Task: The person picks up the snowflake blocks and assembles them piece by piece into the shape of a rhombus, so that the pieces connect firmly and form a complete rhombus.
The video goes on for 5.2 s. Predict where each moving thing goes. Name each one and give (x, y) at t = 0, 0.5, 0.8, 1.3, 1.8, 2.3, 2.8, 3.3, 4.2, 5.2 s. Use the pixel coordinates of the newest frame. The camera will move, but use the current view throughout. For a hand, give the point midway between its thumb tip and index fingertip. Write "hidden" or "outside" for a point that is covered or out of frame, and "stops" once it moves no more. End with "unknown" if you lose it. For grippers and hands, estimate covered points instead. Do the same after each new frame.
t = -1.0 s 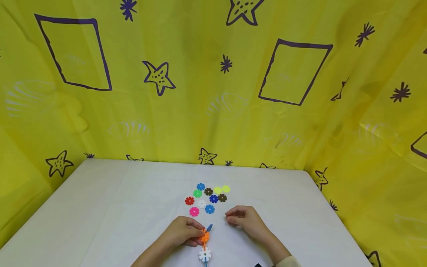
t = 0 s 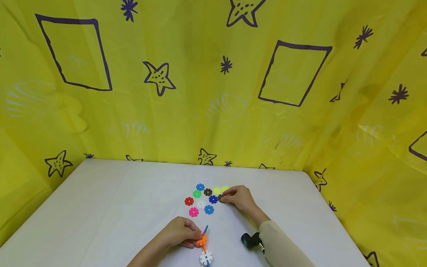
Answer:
brown snowflake block: (222, 198) (222, 199) (224, 200) (221, 209) (215, 218) (210, 222) stops
right hand: (225, 199) (227, 200) (229, 200) (224, 206) (218, 214) (214, 219) (213, 219) stops

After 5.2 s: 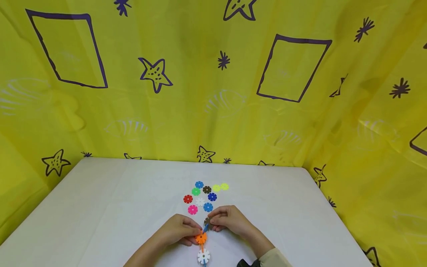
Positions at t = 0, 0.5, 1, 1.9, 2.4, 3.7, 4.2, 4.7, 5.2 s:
yellow snowflake block: (224, 187) (224, 187) (224, 187) (224, 187) (224, 187) (225, 189) (224, 201) (217, 215) (212, 219)
right hand: (212, 220) (209, 221) (209, 221) (229, 183) (228, 187) (230, 191) (228, 200) (221, 214) (216, 218)

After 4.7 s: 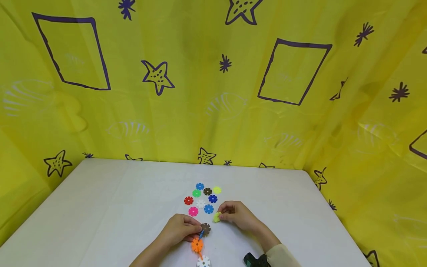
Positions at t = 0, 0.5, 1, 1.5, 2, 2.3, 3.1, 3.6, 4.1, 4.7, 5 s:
yellow snowflake block: (218, 217) (213, 221) (211, 222) (211, 223) (209, 225) stops
right hand: (221, 216) (217, 220) (215, 221) (214, 223) (212, 224) (211, 224) (209, 224) (210, 222) (214, 218) (224, 195) (224, 188)

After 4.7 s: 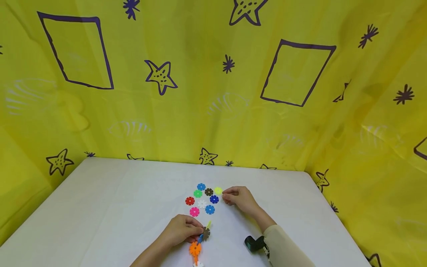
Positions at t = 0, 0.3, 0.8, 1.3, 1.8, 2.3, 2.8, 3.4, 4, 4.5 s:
yellow snowflake block: (218, 191) (218, 191) (218, 190) (219, 190) (221, 191) (224, 196) (222, 204) (216, 212) (213, 217) (212, 219)
right hand: (225, 195) (225, 189) (221, 190) (223, 192) (227, 190) (228, 194) (226, 202) (219, 209) (217, 213) (216, 215)

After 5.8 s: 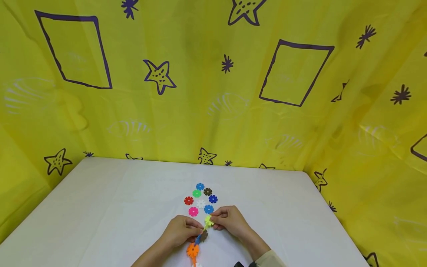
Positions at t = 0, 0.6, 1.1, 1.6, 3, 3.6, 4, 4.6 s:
chain of interlocked snowflake blocks: (193, 251) (193, 251) (192, 253) (189, 259) stops
brown snowflake block: (204, 235) (203, 235) (201, 236) (196, 241) stops
yellow snowflake block: (206, 227) (205, 227) (204, 227) (199, 231) stops
yellow snowflake block: (209, 221) (208, 222) (207, 222) (202, 225) stops
dark blue snowflake block: (213, 199) (213, 199) (213, 199) (213, 199) (215, 198) (218, 205) (218, 213) (215, 218)
left hand: (206, 233) (206, 233) (202, 229) (202, 225) stops
right hand: (212, 219) (212, 219) (210, 219) (206, 222) (217, 199) (221, 205) (220, 213) (218, 219)

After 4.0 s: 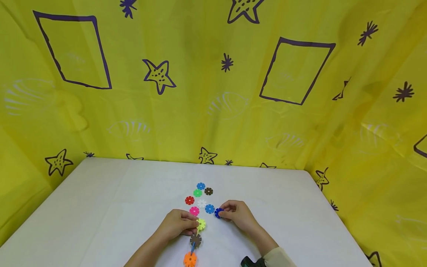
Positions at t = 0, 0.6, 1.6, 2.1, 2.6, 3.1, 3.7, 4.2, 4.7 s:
dark blue snowflake block: (219, 213) (216, 218) (210, 225) (209, 226) stops
right hand: (221, 213) (219, 219) (214, 227) (213, 229) (211, 229) (210, 228) stops

